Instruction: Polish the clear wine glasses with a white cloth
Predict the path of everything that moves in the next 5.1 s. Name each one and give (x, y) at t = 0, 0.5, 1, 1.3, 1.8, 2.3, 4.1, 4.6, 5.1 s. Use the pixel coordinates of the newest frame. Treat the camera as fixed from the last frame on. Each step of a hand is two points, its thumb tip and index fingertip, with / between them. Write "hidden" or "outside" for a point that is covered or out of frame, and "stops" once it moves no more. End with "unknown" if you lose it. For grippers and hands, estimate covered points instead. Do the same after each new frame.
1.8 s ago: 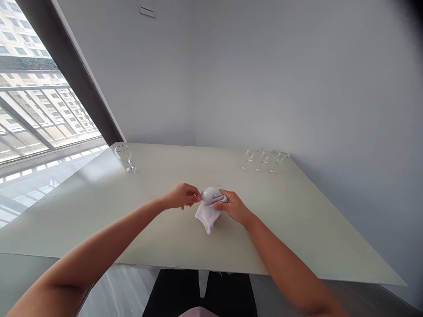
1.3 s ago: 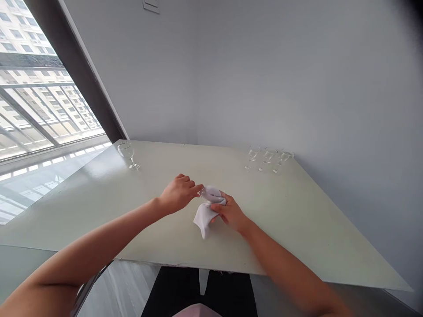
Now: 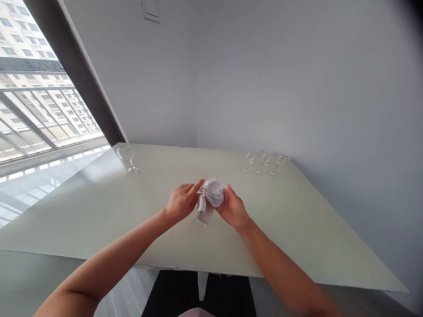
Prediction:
white cloth: (210, 197) (213, 190) (206, 213) (219, 186) (205, 203) (206, 217) (195, 228) stops
clear wine glass: (206, 191) (228, 181) (204, 187) (194, 184) (193, 181) (194, 181) (252, 166) stops
left hand: (201, 196)/(204, 183) (215, 200)/(218, 187) (209, 185)/(207, 178) (197, 180)/(194, 177) (194, 178)/(200, 176) (203, 188)/(190, 170) (196, 183)/(195, 176) (140, 162)/(128, 157) (139, 154)/(137, 154)
right hand: (229, 184)/(212, 186) (223, 191)/(217, 191) (213, 196)/(212, 202) (215, 203)/(207, 198) (214, 201)/(211, 196) (207, 200)/(204, 208) (247, 179)/(251, 178) (207, 198)/(215, 212) (200, 214)/(207, 217)

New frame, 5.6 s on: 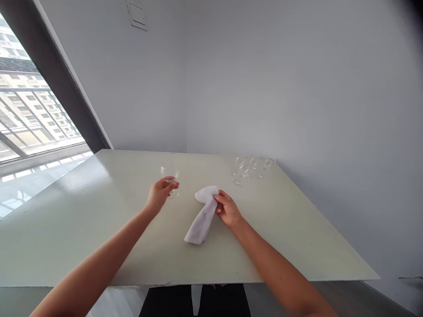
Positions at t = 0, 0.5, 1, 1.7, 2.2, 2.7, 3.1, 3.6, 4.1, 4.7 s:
white cloth: (204, 214) (200, 216) (197, 220) (206, 220) (205, 224) (202, 223) (198, 222) (206, 196) (211, 198) (210, 196)
clear wine glass: (171, 180) (195, 193) (197, 202) (200, 208) (193, 216) (196, 206) (188, 219) (190, 205) (207, 209) (216, 185)
left hand: (175, 183)/(175, 180) (184, 199)/(190, 193) (188, 204)/(196, 196) (196, 213)/(197, 209) (192, 213)/(190, 223) (188, 209)/(192, 205) (185, 222)/(185, 226) (181, 210)/(180, 214) (198, 213)/(198, 206) (205, 199)/(209, 189)
right hand: (215, 196)/(217, 198) (207, 206)/(205, 200) (202, 206)/(198, 206) (210, 215)/(206, 213) (209, 225)/(201, 217) (208, 210)/(203, 210) (203, 232)/(197, 230) (205, 223)/(197, 211) (218, 193)/(212, 196) (215, 198)/(209, 194)

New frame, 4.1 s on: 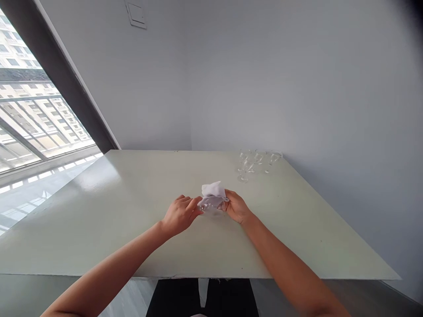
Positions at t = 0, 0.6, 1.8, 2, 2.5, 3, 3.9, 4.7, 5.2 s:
white cloth: (213, 195) (212, 192) (203, 208) (219, 190) (208, 200) (206, 207) (204, 226) stops
clear wine glass: (210, 206) (218, 182) (197, 188) (189, 186) (195, 188) (189, 187) (192, 186) (267, 167) (260, 167)
left hand: (200, 210)/(201, 203) (208, 196)/(212, 185) (206, 195)/(203, 186) (197, 186)/(193, 181) (203, 192)/(204, 191) (202, 191)/(192, 182) (203, 196)/(197, 180) (210, 198)/(205, 186) (208, 196)/(203, 186)
right hand: (220, 190)/(215, 193) (217, 195)/(212, 190) (209, 201)/(208, 203) (221, 196)/(218, 202) (209, 207)/(203, 205) (210, 199)/(207, 199) (212, 200)/(208, 196) (259, 177)/(259, 178) (255, 174)/(256, 172)

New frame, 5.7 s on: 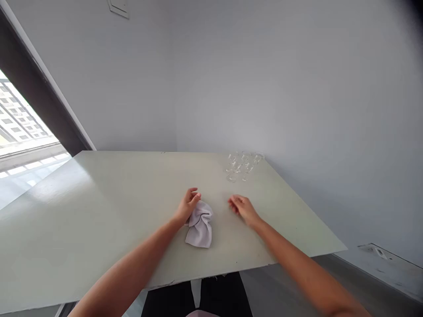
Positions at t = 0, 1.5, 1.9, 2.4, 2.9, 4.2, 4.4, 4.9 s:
white cloth: (200, 225) (200, 208) (204, 198) (157, 166) (44, 201) (201, 227) (197, 231) (210, 164)
left hand: (200, 195)/(199, 190) (182, 193)/(191, 184) (216, 215)/(215, 196) (169, 174)/(168, 167) (73, 201)/(65, 195) (206, 241)/(201, 223) (192, 256)/(189, 244) (194, 246)/(191, 238)
right hand: (232, 196)/(230, 201) (212, 231)/(204, 223) (223, 201)/(220, 203) (224, 200)/(223, 201) (225, 201)/(224, 203) (219, 211)/(213, 206) (198, 246)/(189, 225) (198, 167)/(207, 159)

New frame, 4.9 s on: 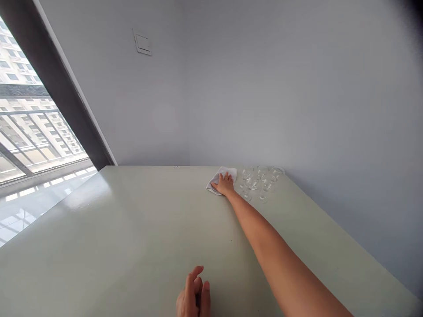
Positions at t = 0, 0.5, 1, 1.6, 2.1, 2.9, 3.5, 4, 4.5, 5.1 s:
white cloth: (223, 180) (220, 200) (286, 226) (303, 237) (297, 226) (256, 251) (266, 262) stops
clear wine glass: (249, 185) (249, 185) (249, 185) (249, 185) (249, 185) (249, 185) (249, 185) (248, 183) (205, 188) (138, 184)
left hand: (205, 281)/(202, 270) (211, 286)/(209, 275) (218, 293)/(221, 289) (222, 295)/(224, 295) (223, 296)/(225, 295) (222, 293)/(223, 294) (222, 220)/(222, 220) (253, 194)/(248, 186) (207, 191)/(207, 188) (141, 186)/(134, 184)
right hand: (211, 183)/(220, 174) (210, 213)/(211, 197) (278, 236)/(274, 220) (293, 239)/(294, 225) (287, 221)/(285, 221) (254, 276)/(247, 246) (221, 239)/(229, 245) (225, 240)/(235, 247) stops

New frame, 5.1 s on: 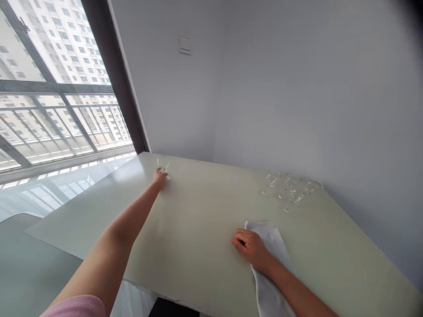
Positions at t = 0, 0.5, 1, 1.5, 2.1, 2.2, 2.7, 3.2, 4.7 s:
clear wine glass: (293, 197) (293, 197) (293, 197) (293, 197) (293, 197) (293, 197) (297, 194) (215, 186) (141, 184)
clear wine glass: (270, 183) (270, 183) (254, 182) (164, 176) (156, 174) stops
clear wine glass: (288, 187) (288, 187) (288, 187) (288, 187) (288, 187) (288, 187) (288, 187) (288, 187) (252, 190)
left hand: (165, 172)/(161, 169) (246, 189)/(244, 181) (254, 189)/(254, 186) (174, 183)/(171, 181) (197, 196)/(196, 192) (239, 209)/(241, 207) (299, 210)/(293, 198) (219, 195)/(218, 193) (157, 196)/(157, 193)
right hand: (233, 238)/(243, 248) (234, 239)/(244, 247) (236, 238)/(246, 246) (232, 238)/(243, 248) (232, 238)/(243, 246) (233, 238)/(242, 246) (240, 238)/(250, 245) (234, 235)/(243, 246) (247, 194)/(246, 192)

